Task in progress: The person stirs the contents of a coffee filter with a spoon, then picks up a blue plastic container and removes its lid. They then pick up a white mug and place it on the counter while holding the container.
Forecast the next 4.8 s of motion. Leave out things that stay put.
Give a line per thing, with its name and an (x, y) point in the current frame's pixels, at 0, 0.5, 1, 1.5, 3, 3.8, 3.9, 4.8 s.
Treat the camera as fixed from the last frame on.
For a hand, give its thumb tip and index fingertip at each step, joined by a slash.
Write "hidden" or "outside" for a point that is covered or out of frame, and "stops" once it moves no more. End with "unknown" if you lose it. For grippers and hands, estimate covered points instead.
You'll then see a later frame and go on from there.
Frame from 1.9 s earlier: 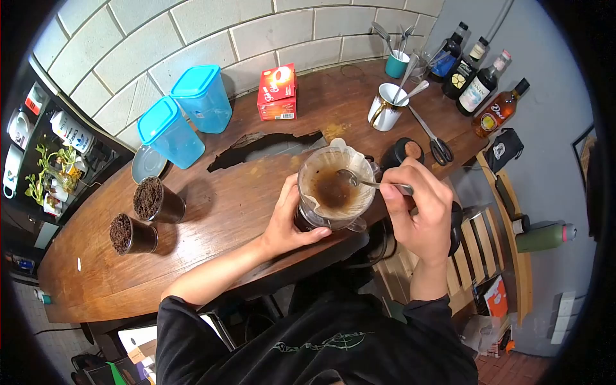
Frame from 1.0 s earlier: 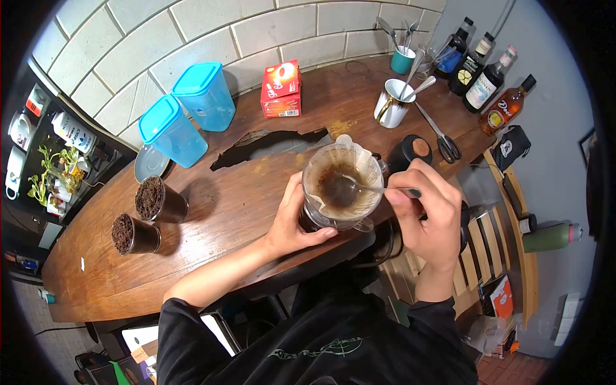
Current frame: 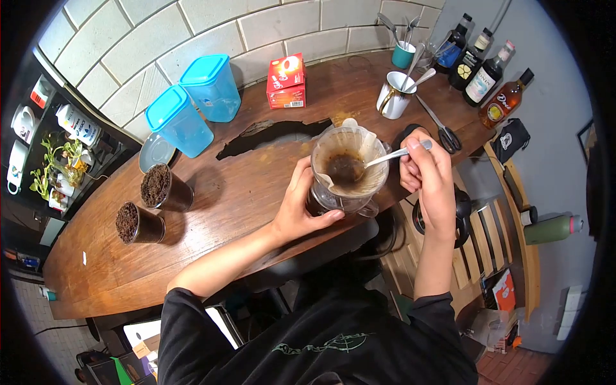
metal spoon: (384, 158) (395, 159) (385, 173) (387, 165) (379, 171) (376, 167) (373, 170) (374, 172)
right hand: (412, 138)/(407, 160) (425, 152)/(420, 164) (395, 179)/(404, 170) (396, 170)/(406, 165) (397, 167)/(405, 168) (391, 160)/(397, 164) (388, 161)/(394, 166) (394, 162)/(398, 167)

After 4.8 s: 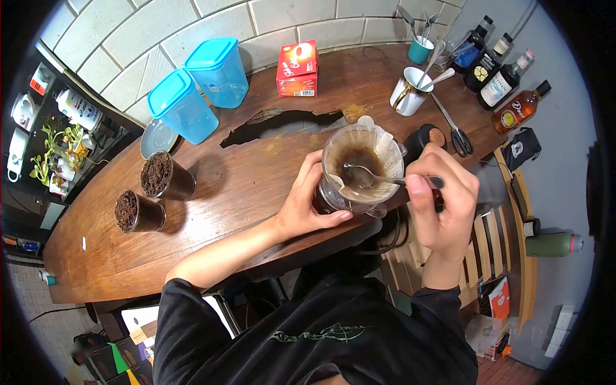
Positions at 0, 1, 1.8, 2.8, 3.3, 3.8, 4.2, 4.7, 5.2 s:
metal spoon: (391, 180) (398, 176) (395, 166) (416, 158) (408, 175) (392, 177) (402, 182) (407, 192) (418, 175)
right hand: (413, 172)/(416, 178) (413, 173)/(422, 175) (409, 152)/(416, 165) (430, 157)/(439, 161) (416, 179)/(427, 175) (402, 187)/(407, 179) (410, 193)/(415, 184) (420, 195)/(422, 188) (429, 172)/(431, 170)

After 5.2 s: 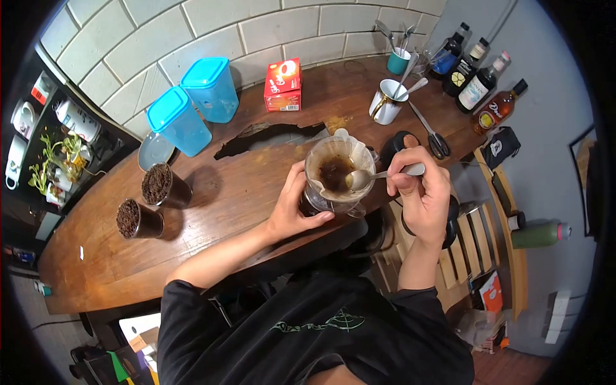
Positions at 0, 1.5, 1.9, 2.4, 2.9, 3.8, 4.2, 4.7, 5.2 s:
metal spoon: (382, 174) (366, 167) (364, 159) (361, 162) (360, 167) (363, 171) stops
right hand: (390, 171)/(394, 170) (379, 168)/(380, 164) (383, 163)/(381, 159) (371, 159)/(374, 161) (377, 161)/(375, 166) (379, 169)/(377, 170) (379, 179)/(376, 178) stops

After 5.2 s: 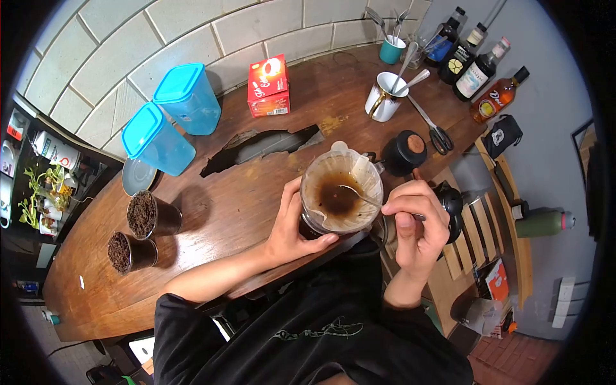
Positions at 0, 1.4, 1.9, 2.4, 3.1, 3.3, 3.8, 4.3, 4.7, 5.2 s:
metal spoon: (373, 203) (378, 189) (383, 189) (376, 189) (384, 186) (385, 194) (386, 201) (381, 208) (368, 211) (373, 199)
right hand: (393, 210)/(389, 204) (410, 175)/(398, 179) (416, 175)/(400, 181) (421, 171)/(408, 185) (442, 185)/(418, 193) (421, 212)/(404, 206) (424, 221)/(410, 213) (405, 217)/(396, 215) (382, 225)/(386, 219) (392, 210)/(391, 207)

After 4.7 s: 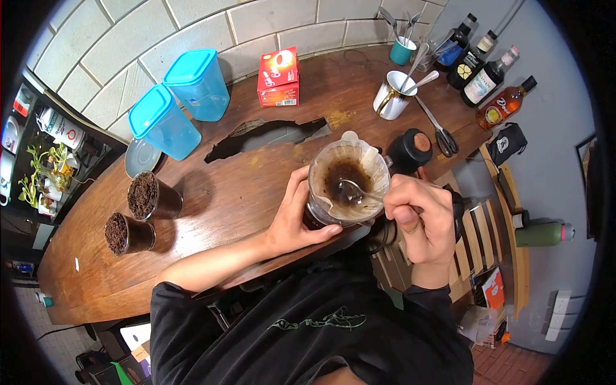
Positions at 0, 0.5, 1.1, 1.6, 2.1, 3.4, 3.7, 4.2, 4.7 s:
metal spoon: (375, 197) (380, 186) (389, 201) (403, 200) (400, 190) (380, 194) (384, 196) (389, 188) (389, 202)
right hand: (389, 211)/(392, 208) (400, 196)/(398, 196) (434, 219)/(411, 210) (451, 220)/(426, 212) (443, 203)/(422, 201) (400, 197)/(393, 196) (408, 199)/(399, 198) (429, 182)/(411, 185) (421, 212)/(406, 206)

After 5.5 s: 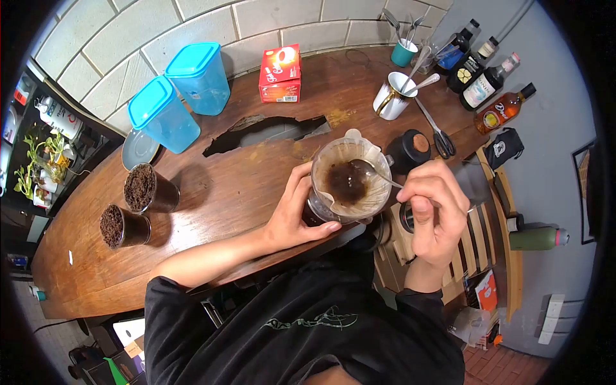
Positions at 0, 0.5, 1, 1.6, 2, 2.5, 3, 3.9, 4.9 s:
metal spoon: (391, 182) (381, 197) (383, 204) (390, 187) (385, 196) (380, 193) (395, 186) (380, 207) (376, 199)
right hand: (409, 194)/(406, 191) (403, 202)/(398, 204) (407, 212)/(402, 210) (402, 192)/(401, 194) (404, 200)/(398, 200) (395, 204)/(394, 202) (406, 198)/(404, 195) (397, 226)/(395, 217) (383, 215)/(387, 209)

